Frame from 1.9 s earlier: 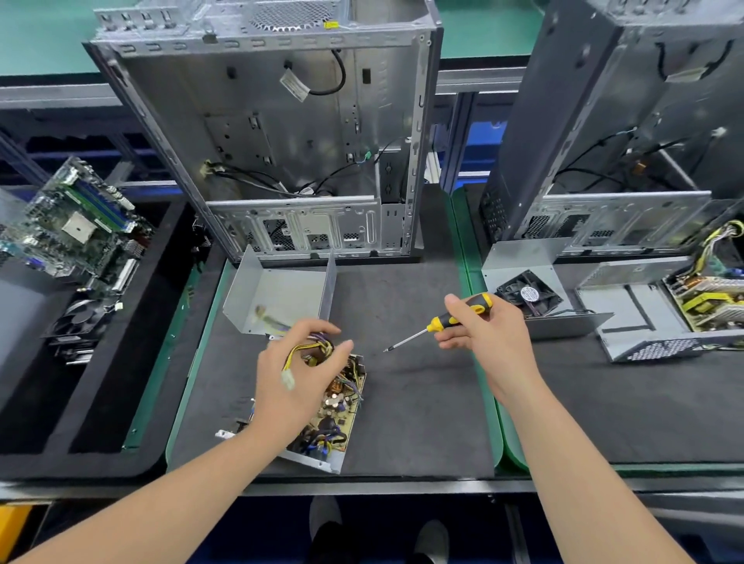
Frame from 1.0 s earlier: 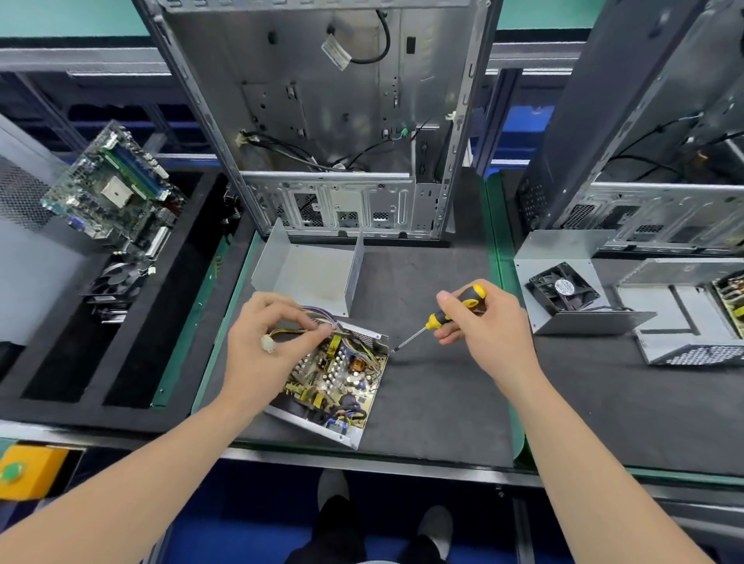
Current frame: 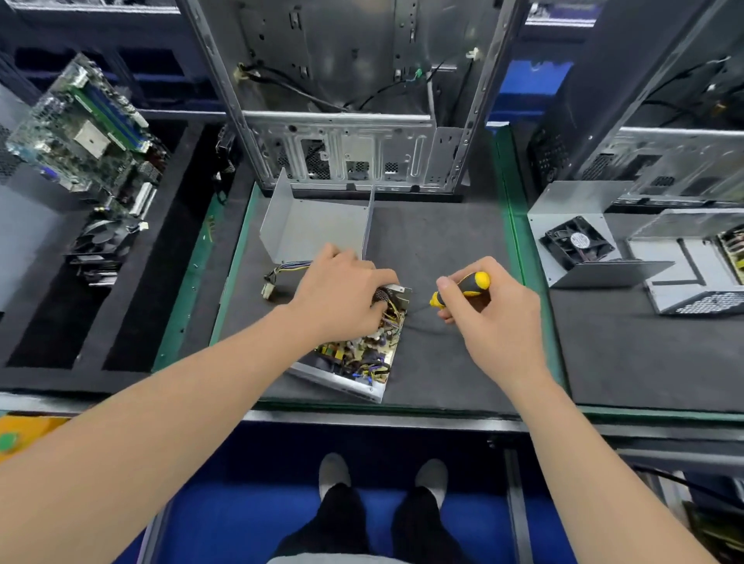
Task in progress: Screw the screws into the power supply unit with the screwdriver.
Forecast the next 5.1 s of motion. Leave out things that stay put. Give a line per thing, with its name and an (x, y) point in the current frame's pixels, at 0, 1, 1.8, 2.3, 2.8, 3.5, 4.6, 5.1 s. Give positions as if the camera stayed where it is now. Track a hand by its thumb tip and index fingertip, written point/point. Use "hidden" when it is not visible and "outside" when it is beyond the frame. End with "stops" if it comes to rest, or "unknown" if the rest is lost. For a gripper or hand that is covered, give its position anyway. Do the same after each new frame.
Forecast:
yellow and black screwdriver: (448, 297) (431, 291) (407, 286) (413, 268) (412, 274) (415, 265) (417, 275) (419, 273)
left hand: (385, 298)/(392, 280) (384, 297)/(393, 287) (421, 295)/(404, 289) (413, 290)/(392, 296) (417, 287)/(407, 291) (418, 294)/(413, 284) stops
right hand: (444, 280)/(453, 289) (413, 288)/(427, 287) (412, 280)/(404, 272) (395, 282)/(404, 275) (401, 284)/(406, 273) (388, 255)/(439, 263) stops

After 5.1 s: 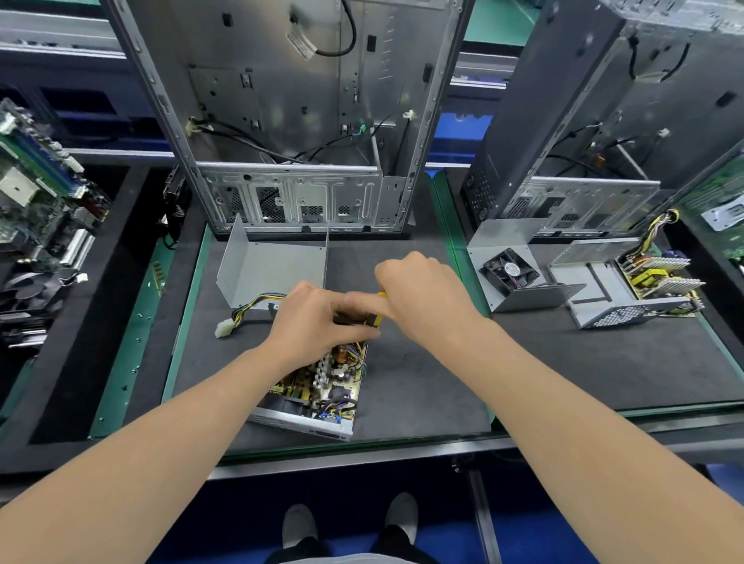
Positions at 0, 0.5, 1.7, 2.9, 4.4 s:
yellow and black screwdriver: (379, 309) (378, 305) (389, 305) (431, 347) (423, 350)
power supply unit with cables: (316, 381) (316, 383) (307, 381) (332, 383) (327, 382)
left hand: (379, 327)/(377, 317) (378, 330)/(370, 325) (343, 350)/(342, 315) (355, 293)/(340, 271) (378, 335)/(349, 327)
right hand: (345, 298)/(401, 297) (342, 308)/(390, 307) (377, 299)/(385, 289) (392, 324)/(395, 324) (379, 330)/(386, 334)

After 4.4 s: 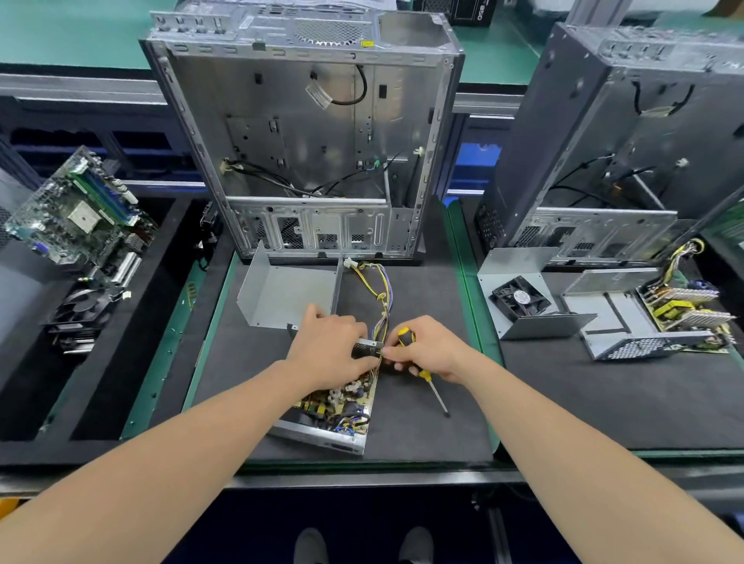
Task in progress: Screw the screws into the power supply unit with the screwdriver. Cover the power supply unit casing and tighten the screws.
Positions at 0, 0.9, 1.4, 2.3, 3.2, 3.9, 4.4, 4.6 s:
yellow and black screwdriver: (424, 373) (420, 369) (413, 361) (430, 346) (401, 306) (336, 301) stops
power supply unit with cables: (330, 400) (328, 406) (327, 405) (354, 391) (334, 378) stops
grey metal power supply cover: (291, 293) (291, 293) (291, 293) (291, 293) (283, 288) (256, 253) (253, 201) (267, 196)
left hand: (380, 356)/(354, 348) (376, 366)/(350, 356) (388, 375)/(350, 355) (395, 336)/(370, 341) (321, 293)/(318, 301) (222, 225)/(226, 229) (185, 221)/(200, 212) (202, 236)/(207, 226)
right hand: (382, 352)/(389, 357) (379, 348)/(381, 348) (366, 327)/(377, 343) (377, 306)/(389, 328) (390, 289)/(400, 278) (349, 333)/(336, 323) (342, 298)/(336, 294) (358, 204)/(349, 226)

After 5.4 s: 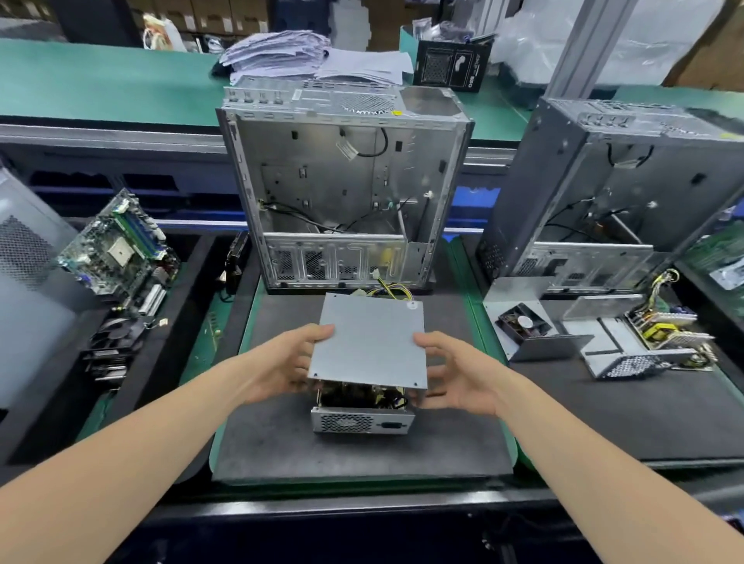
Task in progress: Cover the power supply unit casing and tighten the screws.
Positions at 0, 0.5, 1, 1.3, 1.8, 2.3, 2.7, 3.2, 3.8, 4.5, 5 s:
power supply unit with cables: (364, 401) (364, 401) (364, 401) (364, 401) (364, 387) (363, 387) (364, 385) (362, 384) (305, 338) stops
grey metal power supply cover: (370, 342) (371, 355) (366, 364) (364, 368) (365, 370) (365, 374) (366, 375) (364, 373) (306, 339) stops
left hand: (337, 334)/(340, 352) (336, 344)/(329, 354) (331, 353)/(324, 379) (330, 355)/(314, 388) (334, 347)/(311, 379) (329, 345)/(314, 363) (334, 348)/(320, 389) (337, 397)/(340, 398) (280, 311)/(262, 293) (266, 316)/(259, 314) (267, 304)/(266, 305)
right hand: (410, 344)/(406, 355) (409, 358)/(405, 362) (400, 364)/(403, 379) (396, 370)/(397, 385) (396, 366)/(396, 386) (393, 362)/(397, 373) (392, 366)/(412, 364) (365, 342)/(394, 341) (356, 320)/(343, 343) (328, 305)/(320, 309) (331, 293)/(328, 310)

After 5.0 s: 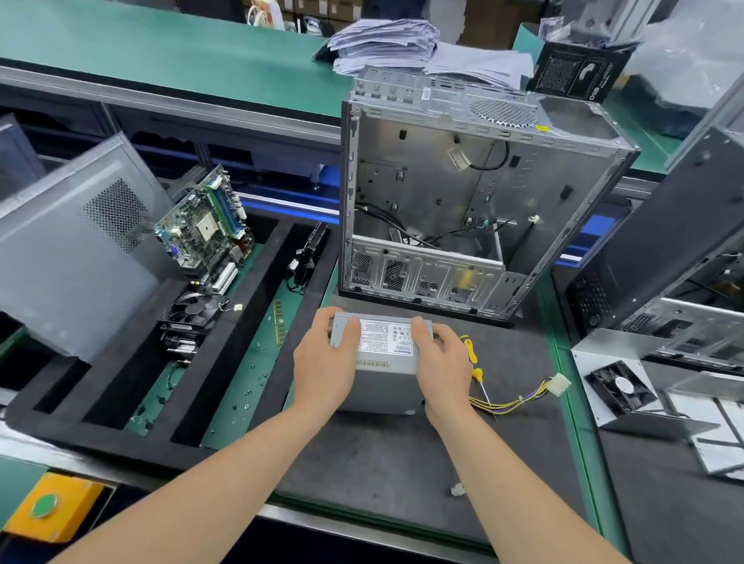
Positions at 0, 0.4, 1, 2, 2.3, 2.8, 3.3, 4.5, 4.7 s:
power supply unit with cables: (382, 364) (383, 364) (382, 358) (435, 401) (433, 396) (442, 390) stops
grey metal power supply cover: (382, 362) (385, 362) (382, 354) (435, 401) (433, 396) (443, 387) stops
left hand: (353, 319)/(351, 318) (423, 392)/(392, 311) (389, 298)/(359, 330) (427, 309)/(436, 330) (396, 345)/(412, 332) (394, 330)/(409, 339) (423, 342)/(414, 336) (391, 358)/(410, 340) (392, 363)/(411, 339)
right hand: (419, 318)/(411, 334) (436, 321)/(417, 336) (448, 363)/(440, 377) (413, 403)/(441, 325) (397, 396)/(435, 332) (486, 345)/(490, 361) (485, 355)/(490, 362) (491, 352)/(485, 355) (492, 353)/(491, 345)

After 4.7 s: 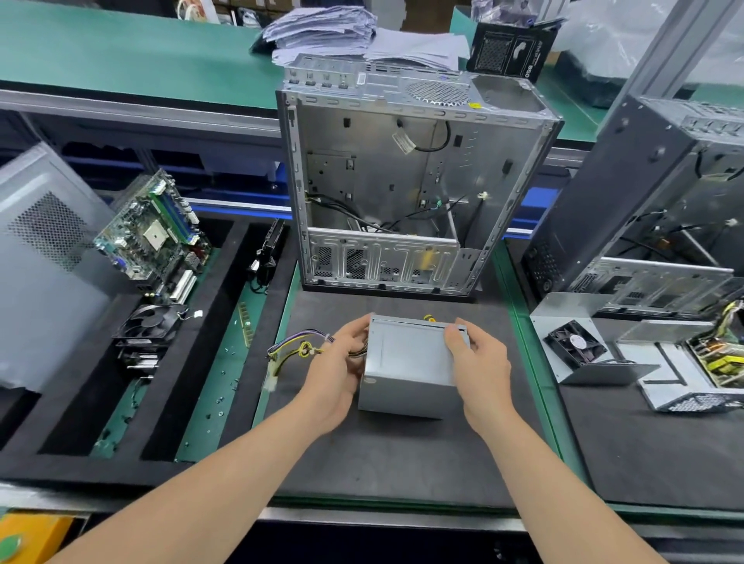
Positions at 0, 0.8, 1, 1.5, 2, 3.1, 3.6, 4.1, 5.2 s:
power supply unit with cables: (410, 367) (404, 372) (403, 372) (400, 374) (398, 375) (398, 371) (407, 368) (412, 367) (399, 348)
grey metal power supply cover: (410, 365) (404, 367) (402, 366) (400, 369) (398, 369) (397, 366) (407, 365) (412, 365) (402, 337)
left hand: (359, 348)/(376, 323) (358, 356)/(367, 331) (354, 347)/(371, 331) (347, 308)/(342, 361) (363, 345)/(348, 375) (361, 338)/(379, 315) (373, 325)/(374, 324) (373, 321)/(374, 324) (391, 303)/(378, 333)
right hand: (453, 326)/(452, 319) (363, 367)/(374, 301) (357, 381)/(372, 303) (361, 385)/(374, 304) (357, 385)/(386, 302) (357, 389)/(375, 302) (438, 333)/(442, 310) (442, 332)/(446, 330) (420, 361)/(427, 346)

